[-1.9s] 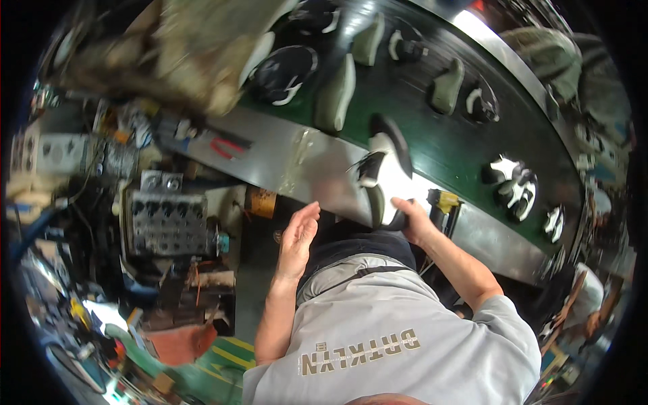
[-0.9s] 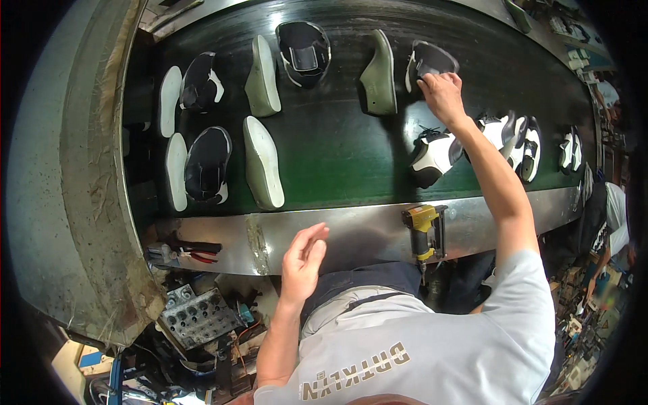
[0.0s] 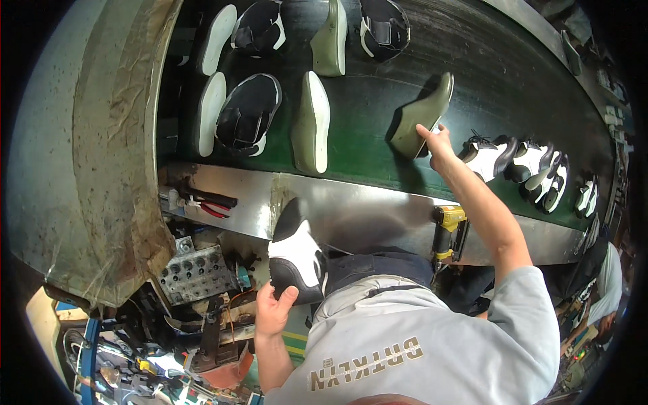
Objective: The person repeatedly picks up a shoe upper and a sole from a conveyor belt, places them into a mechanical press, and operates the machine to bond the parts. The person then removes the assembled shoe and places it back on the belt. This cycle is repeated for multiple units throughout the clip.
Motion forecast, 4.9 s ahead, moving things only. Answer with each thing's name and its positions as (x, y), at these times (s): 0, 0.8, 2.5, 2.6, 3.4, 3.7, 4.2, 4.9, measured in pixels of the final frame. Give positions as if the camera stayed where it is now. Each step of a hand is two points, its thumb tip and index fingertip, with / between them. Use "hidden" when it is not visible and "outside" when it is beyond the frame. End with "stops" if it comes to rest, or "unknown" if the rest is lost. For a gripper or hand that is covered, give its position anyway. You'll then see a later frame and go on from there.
black and white shoe upper: (297, 253) (364, 221) (202, 351) (199, 354) (166, 363) (162, 358) (162, 356) (164, 351)
olive green shoe last: (421, 116) hidden (227, 382) (223, 384) (181, 376) (176, 369) (176, 369) (179, 364)
left hand: (297, 287)/(297, 273) (296, 245)/(306, 243) (200, 346)/(211, 343) (197, 350)/(206, 346) (170, 364)/(168, 358) (166, 358)/(164, 353) (166, 356)/(164, 351) (171, 352)/(168, 347)
right hand: (416, 126)/(439, 125) (422, 162)/(417, 147) (157, 308)/(165, 303) (153, 313)/(161, 309) (152, 341)/(157, 344) (151, 335)/(154, 339) (151, 333)/(154, 335) (156, 327)/(157, 328)

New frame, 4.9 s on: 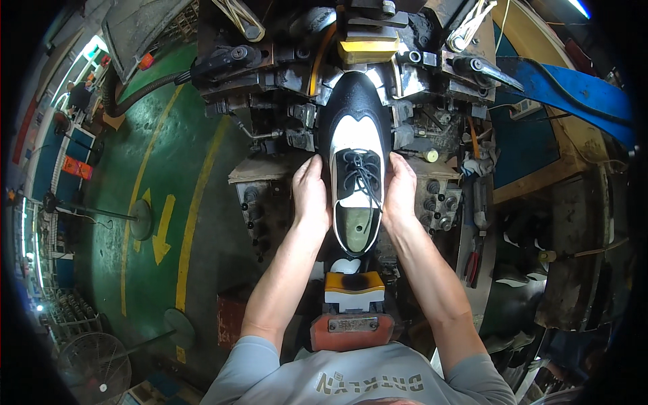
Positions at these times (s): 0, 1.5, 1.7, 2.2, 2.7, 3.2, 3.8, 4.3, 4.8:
black and white lasted shoe: hidden hidden hidden hidden hidden (404, 343) outside stops
black and white shoe upper: hidden hidden hidden (485, 376) (485, 376) (485, 376) (485, 376) (484, 378) (477, 395)
left hand: (316, 154)/(329, 149) (281, 222)/(288, 218) (326, 244)/(326, 236) (335, 281)/(339, 269) (275, 271)/(287, 262) (398, 325)/(398, 317) (469, 367)/(466, 364) (480, 373)/(478, 371) (477, 399)/(486, 392)
right hand: (391, 154)/(386, 153) (437, 240)/(431, 239) (431, 243)/(427, 243) (402, 303)/(399, 305) (401, 305)/(398, 305) (436, 332)/(416, 334) outside (464, 399)/(472, 397) (503, 390)/(502, 392)

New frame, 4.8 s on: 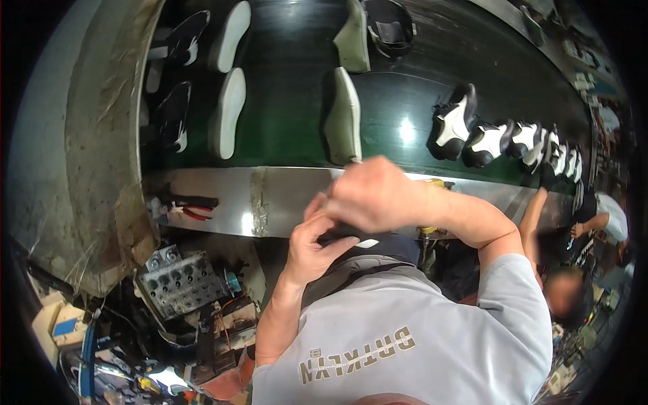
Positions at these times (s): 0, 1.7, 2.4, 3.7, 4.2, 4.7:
black and white shoe upper: (349, 233) (313, 202) (267, 289) (162, 367) stops
olive green shoe last: (342, 117) (307, 246) (316, 321) (182, 373) stops
left hand: (352, 244)/(344, 218) (265, 245)/(269, 234) (239, 292)/(258, 296) (168, 374)/(165, 368) (167, 373)/(164, 366) (167, 370)/(163, 362)
right hand: (335, 201)/(345, 195) (347, 129)/(337, 130) (218, 226)/(228, 236) (147, 355)/(151, 357) (146, 352)/(151, 355) (147, 347)/(151, 352)

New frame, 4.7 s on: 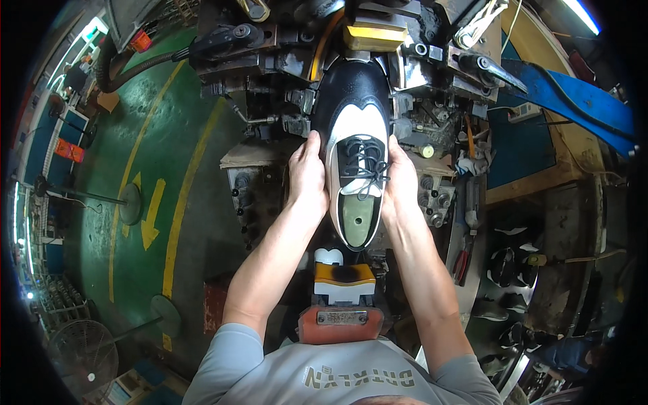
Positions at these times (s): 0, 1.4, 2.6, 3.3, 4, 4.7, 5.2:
black and white shoe upper: hidden hidden (284, 261) (375, 346) (449, 401) outside outside
black and white shoe upper: (355, 150) (353, 164) (353, 164) (353, 164) hidden hidden hidden
black and white shoe upper: (497, 374) (497, 374) (497, 374) (497, 374) (497, 374) (489, 393) (483, 394)
left hand: (312, 132)/(331, 135) (254, 184)/(252, 175) (292, 293)/(286, 259) (374, 387)/(395, 340) (461, 384)/(459, 378) (473, 382)/(472, 378) (468, 398)/(471, 392)
right hand: (391, 138)/(374, 136) (427, 181)/(424, 175) (420, 273)/(413, 269) (431, 390)/(430, 344) outside/(449, 403) (472, 398)/(474, 398) (496, 387)/(497, 386)

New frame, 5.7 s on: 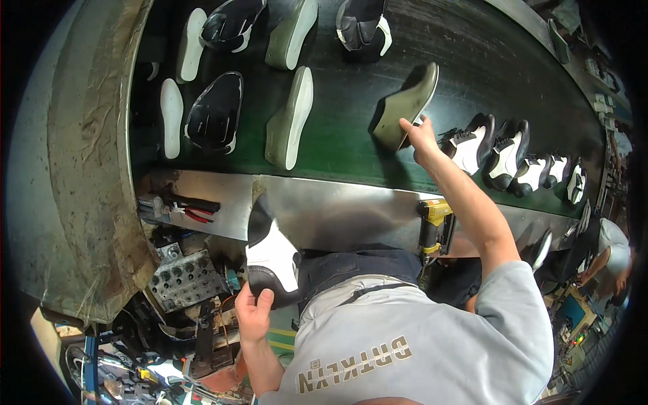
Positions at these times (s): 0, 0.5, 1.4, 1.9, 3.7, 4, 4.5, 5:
black and white shoe upper: (271, 253) (305, 230) (306, 247) (288, 294) (162, 371) (161, 370) (162, 363) (162, 363)
olive green shoe last: (406, 107) (389, 154) (293, 275) (322, 329) (178, 376) stops
left hand: (269, 290)/(269, 278) (254, 262)/(272, 260) (263, 258)/(270, 245) (272, 279)/(290, 270) (166, 364)/(163, 359) (165, 364)/(163, 359) (168, 361)/(165, 356) (169, 361)/(165, 353)
right hand: (402, 116)/(421, 113) (401, 127)/(406, 106) (373, 163)/(353, 157) (282, 202)/(279, 201) (148, 346)/(152, 349) (149, 346)/(151, 347) (151, 337)/(154, 339) (151, 340)/(156, 341)

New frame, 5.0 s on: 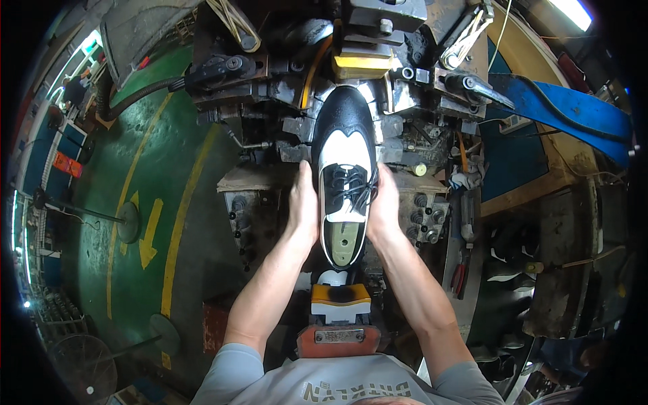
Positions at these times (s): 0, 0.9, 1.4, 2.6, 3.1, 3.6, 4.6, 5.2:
black and white shoe upper: hidden hidden hidden (233, 325) (407, 361) (472, 396) outside outside
black and white shoe upper: (344, 172) (344, 186) (344, 186) (344, 186) (344, 186) hidden hidden hidden
black and white shoe upper: (503, 313) (503, 313) (503, 313) (503, 313) (503, 313) (503, 313) (476, 385) (437, 337)
olive green shoe last: (489, 349) (489, 349) (489, 349) (489, 349) (489, 349) (489, 349) (489, 349) (462, 366)
left hand: (308, 163)/(327, 164) (262, 190)/(274, 184) (304, 261)/(305, 254) (218, 358)/(238, 315) (397, 395)/(414, 348) (461, 387)/(460, 378) (474, 390)/(473, 385) (474, 375)/(475, 369)
right hand: (380, 162)/(363, 163) (432, 211)/(436, 209) (436, 233)/(437, 229) (424, 286)/(413, 279) (420, 399)/(435, 353) outside/(457, 400) (482, 403)/(480, 401) (489, 367)/(489, 374)

